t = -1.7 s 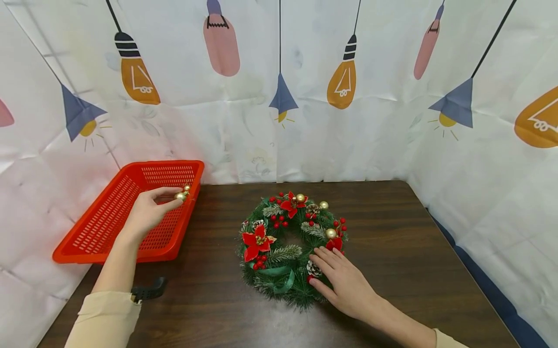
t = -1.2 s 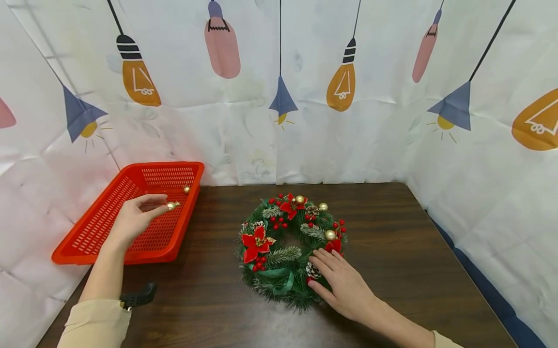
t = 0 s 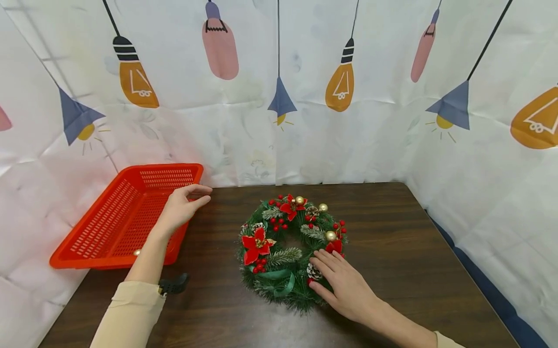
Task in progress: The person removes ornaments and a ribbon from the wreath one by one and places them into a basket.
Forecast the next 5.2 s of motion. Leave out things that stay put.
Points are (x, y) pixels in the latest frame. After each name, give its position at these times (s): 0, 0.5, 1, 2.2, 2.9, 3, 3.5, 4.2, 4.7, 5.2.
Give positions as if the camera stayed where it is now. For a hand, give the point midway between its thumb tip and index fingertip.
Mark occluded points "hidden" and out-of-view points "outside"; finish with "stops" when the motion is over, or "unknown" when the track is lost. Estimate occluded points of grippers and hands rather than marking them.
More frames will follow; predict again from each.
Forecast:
Christmas wreath: (292, 251) (292, 251) (292, 251) (282, 275) (289, 270) (288, 270) (289, 269) (289, 250) (291, 245) (292, 245)
gold ball ornament: (299, 200) (299, 200) (299, 200) (299, 200) (299, 200) (299, 200) (256, 230) (250, 229) (247, 228) (242, 228)
left hand: (200, 195) (227, 191) (245, 186) (256, 190) (249, 222) (249, 225) (249, 231) (243, 231) (240, 231) (234, 231)

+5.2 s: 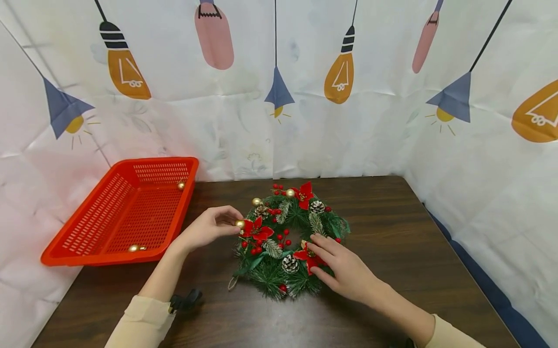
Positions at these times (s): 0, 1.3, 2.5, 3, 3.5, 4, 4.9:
gold ball ornament: (240, 224) (234, 235) (200, 228) (181, 217) (158, 212) (150, 214) hidden
left hand: (231, 227) (225, 241) (190, 231) (169, 220) (146, 213) (138, 216) (152, 209)

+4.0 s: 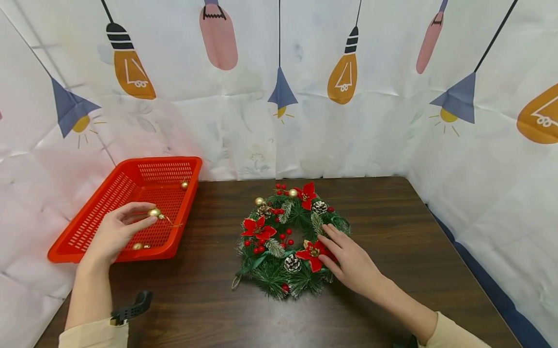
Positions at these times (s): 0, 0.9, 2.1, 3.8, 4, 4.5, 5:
gold ball ornament: (154, 213) hidden (162, 204) stops
left hand: (142, 214) (156, 207) (234, 198) (255, 203) stops

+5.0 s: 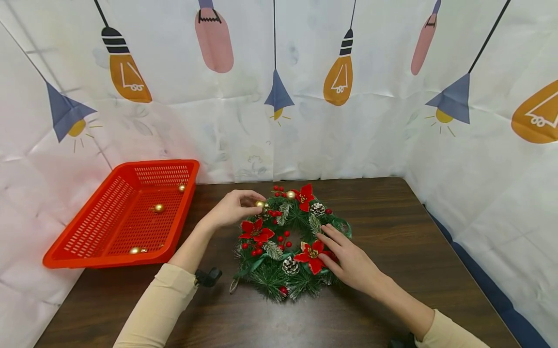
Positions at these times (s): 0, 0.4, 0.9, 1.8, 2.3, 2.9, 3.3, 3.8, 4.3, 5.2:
gold ball ornament: (260, 205) (260, 205) (261, 206) (265, 218) (272, 215) (256, 206) (234, 201) (210, 199) (190, 201) (157, 209)
left hand: (254, 208) (253, 206) (254, 208) (259, 221) (265, 218) (249, 208) (226, 202) (201, 201) (180, 202) (146, 208)

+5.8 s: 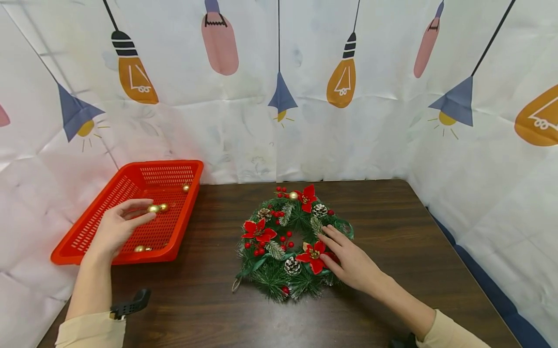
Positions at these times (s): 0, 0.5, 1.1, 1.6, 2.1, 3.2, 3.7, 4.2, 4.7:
left hand: (141, 208) (156, 201) (190, 191) (216, 186) (242, 184) (286, 182) (285, 191) stops

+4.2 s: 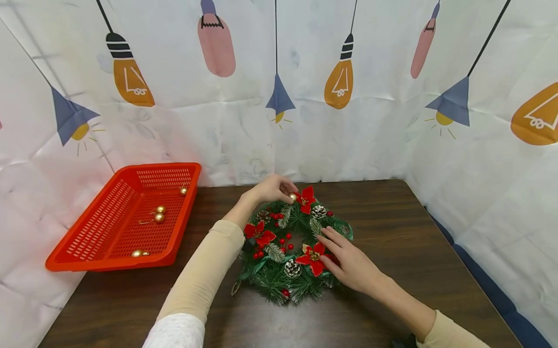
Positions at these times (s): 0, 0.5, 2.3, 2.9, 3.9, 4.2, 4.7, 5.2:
gold ball ornament: (292, 197) (291, 192) (269, 184) (253, 183) (230, 181) (221, 183) (194, 185) (171, 190)
left hand: (287, 198) (285, 194) (262, 183) (246, 182) (222, 180) (212, 183) (184, 184) (159, 189)

